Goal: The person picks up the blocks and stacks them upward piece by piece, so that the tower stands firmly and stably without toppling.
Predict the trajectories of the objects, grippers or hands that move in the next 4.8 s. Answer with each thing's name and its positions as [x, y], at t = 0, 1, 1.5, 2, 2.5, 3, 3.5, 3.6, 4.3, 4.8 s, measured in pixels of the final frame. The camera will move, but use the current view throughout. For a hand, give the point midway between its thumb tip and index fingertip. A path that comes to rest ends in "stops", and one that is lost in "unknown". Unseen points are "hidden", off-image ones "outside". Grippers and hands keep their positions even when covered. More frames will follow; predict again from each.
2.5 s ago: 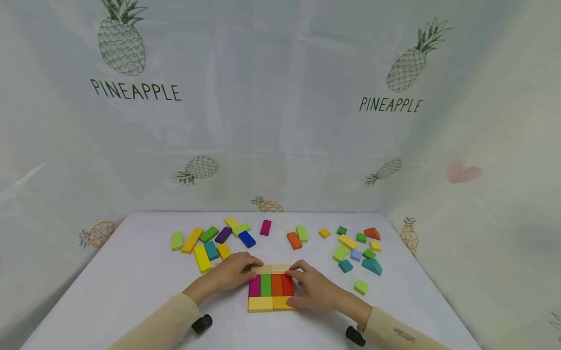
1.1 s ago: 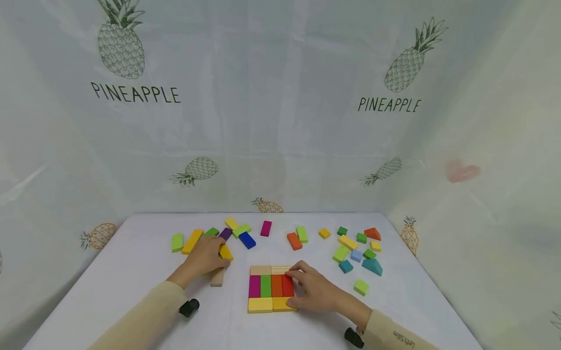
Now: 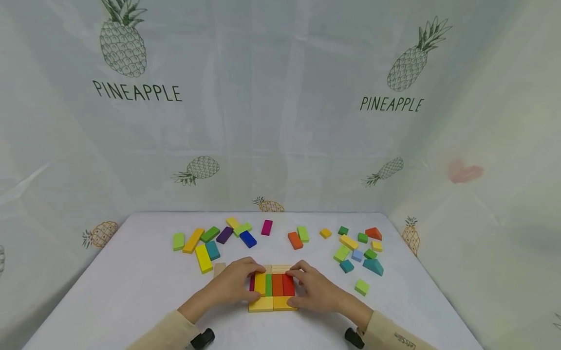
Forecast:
orange-red block: [295, 240] [295, 240] [295, 240] [294, 241] [293, 245] [293, 254] [293, 262] [292, 263] [298, 253] [297, 252]
right hand: [286, 293] [286, 293] [294, 260] [293, 247] [294, 250] [293, 257] [293, 267] [292, 268] [298, 258] [292, 278]

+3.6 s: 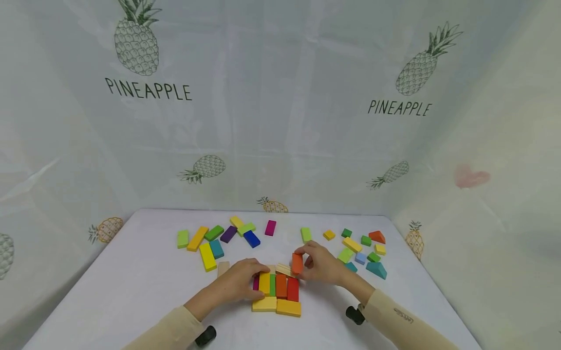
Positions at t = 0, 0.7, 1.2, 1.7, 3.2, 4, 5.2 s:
orange-red block: [297, 263] [302, 254] stops
right hand: [297, 268] [302, 259] [296, 279] [290, 297] [284, 291] stops

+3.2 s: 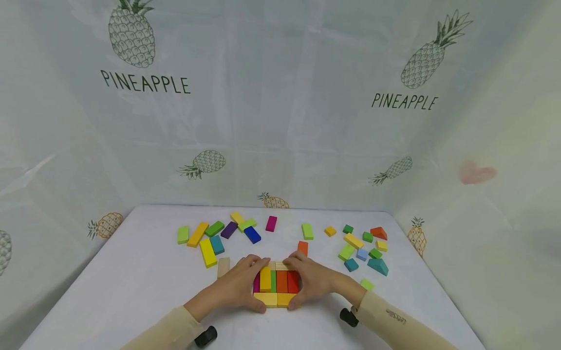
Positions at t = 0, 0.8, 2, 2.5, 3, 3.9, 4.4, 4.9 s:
orange-red block: [303, 249] [303, 249] [303, 249] [303, 249] [303, 249] [302, 251] [294, 262] [288, 279]
right hand: [284, 288] [285, 288] [285, 288] [285, 289] [288, 274] [302, 254] [293, 267] [287, 282]

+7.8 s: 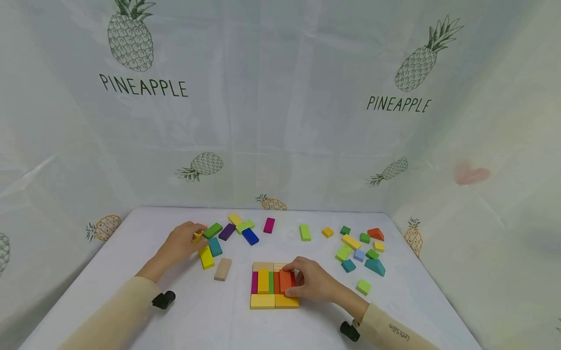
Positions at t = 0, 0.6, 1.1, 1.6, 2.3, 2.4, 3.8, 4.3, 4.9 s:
long amber-yellow block: [197, 235] [195, 234] [189, 237] [244, 255] [272, 271] stops
left hand: [205, 240] [187, 242] [183, 242] [242, 260] [272, 277] [272, 278] [275, 278] [258, 262] [204, 251]

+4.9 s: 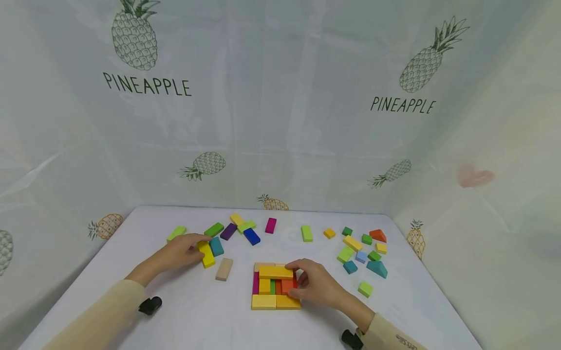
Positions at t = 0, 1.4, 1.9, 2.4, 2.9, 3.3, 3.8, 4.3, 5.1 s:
long bright yellow block: [206, 254] [239, 272] [272, 283] [274, 285] stops
left hand: [205, 251] [232, 278] [267, 288] [270, 287] [273, 282] [273, 286] [272, 287] [272, 286] [235, 271]

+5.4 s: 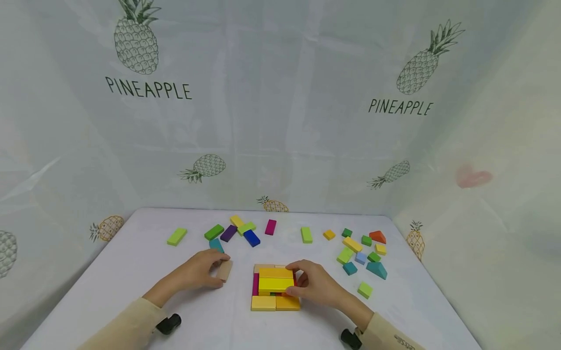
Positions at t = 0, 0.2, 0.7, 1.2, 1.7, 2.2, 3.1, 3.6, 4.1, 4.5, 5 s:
plain wooden block: [224, 270] [224, 271] [256, 270] [270, 275] stops
light green block: [307, 235] [307, 235] [307, 235] [307, 235] [307, 235] [307, 235] [307, 235] [305, 236] [304, 244] [295, 252] [287, 273]
left hand: [226, 276] [226, 276] [260, 276] [273, 282] stops
right hand: [287, 285] [286, 285] [287, 284] [287, 284] [286, 284] [286, 284] [307, 238] [306, 240] [306, 247] [294, 257] [286, 279]

